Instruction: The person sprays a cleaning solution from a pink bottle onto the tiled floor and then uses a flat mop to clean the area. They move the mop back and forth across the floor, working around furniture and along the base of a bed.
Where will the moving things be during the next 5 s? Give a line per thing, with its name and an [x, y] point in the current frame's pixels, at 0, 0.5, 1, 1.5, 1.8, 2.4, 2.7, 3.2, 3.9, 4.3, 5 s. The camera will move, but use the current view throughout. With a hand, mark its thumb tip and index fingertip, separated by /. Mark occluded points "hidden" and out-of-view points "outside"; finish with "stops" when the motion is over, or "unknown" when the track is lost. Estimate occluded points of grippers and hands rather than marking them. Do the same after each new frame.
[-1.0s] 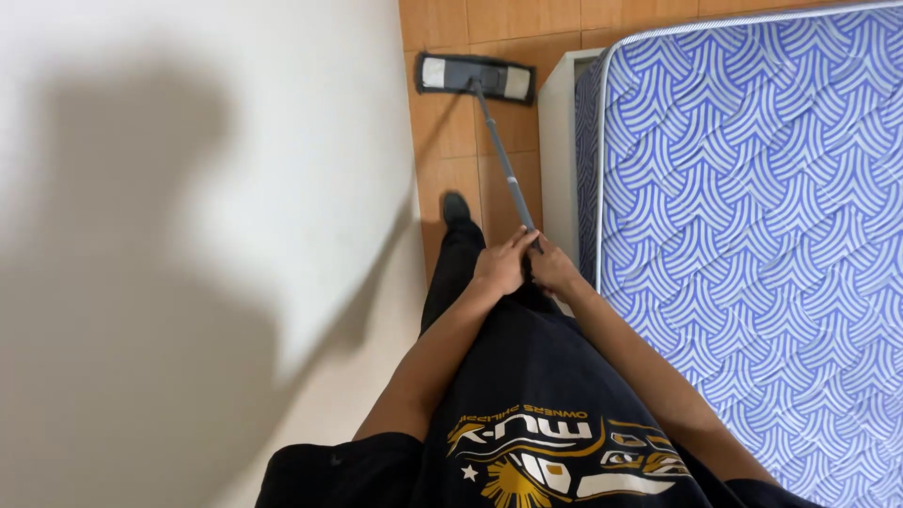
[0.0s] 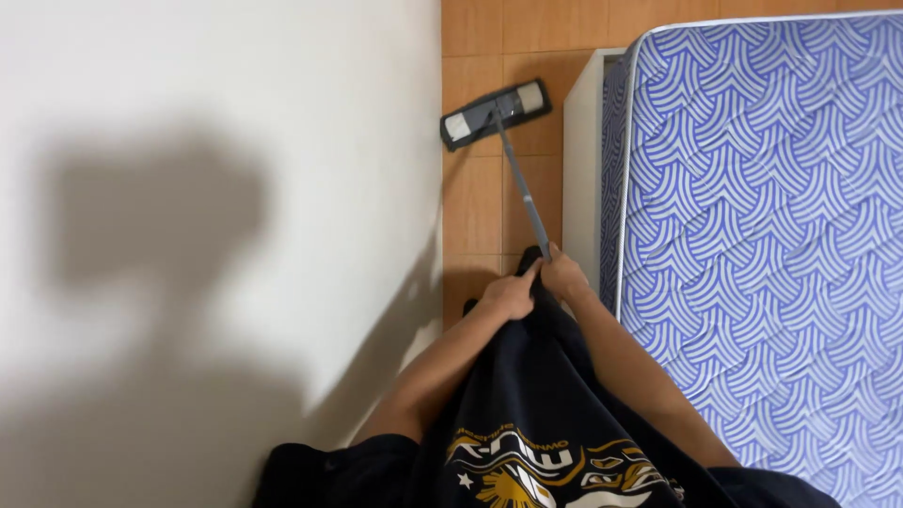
gray flat mop: [497, 117] [522, 121] [479, 22] [475, 46] [482, 153] [468, 163] [476, 209] [508, 284] [479, 141] [498, 259] [477, 136]
left hand: [529, 300]/[542, 258] [578, 250]/[569, 226] [552, 147]/[547, 143] [528, 188]/[508, 172] [551, 280]/[528, 262] [507, 290]/[505, 277] [525, 361]/[537, 333] [558, 443]/[564, 399] [524, 297]/[522, 260] [547, 383]/[561, 350] [542, 251]/[539, 218]
right hand: [545, 260]/[550, 248] [632, 236]/[627, 218] [558, 159]/[559, 160] [528, 186]/[516, 184] [551, 294]/[540, 293] [514, 294]/[505, 297] [548, 352]/[544, 344] [573, 433]/[583, 416] [541, 247]/[543, 236] [558, 398]/[559, 381] [553, 251]/[569, 240]

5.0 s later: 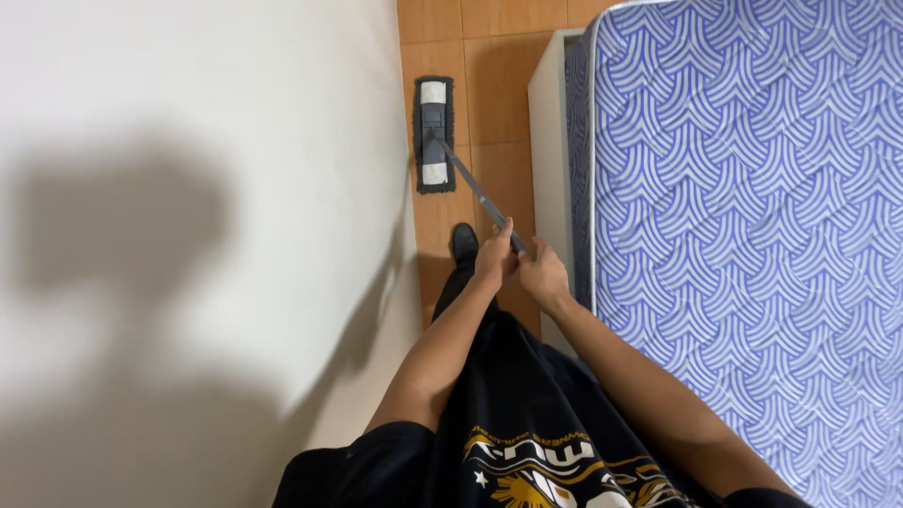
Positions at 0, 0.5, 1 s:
gray flat mop: [436, 137] outside outside
left hand: [512, 251]/[507, 217] [494, 123]/[494, 91] outside
right hand: [522, 252]/[537, 239] [499, 92]/[513, 93] outside

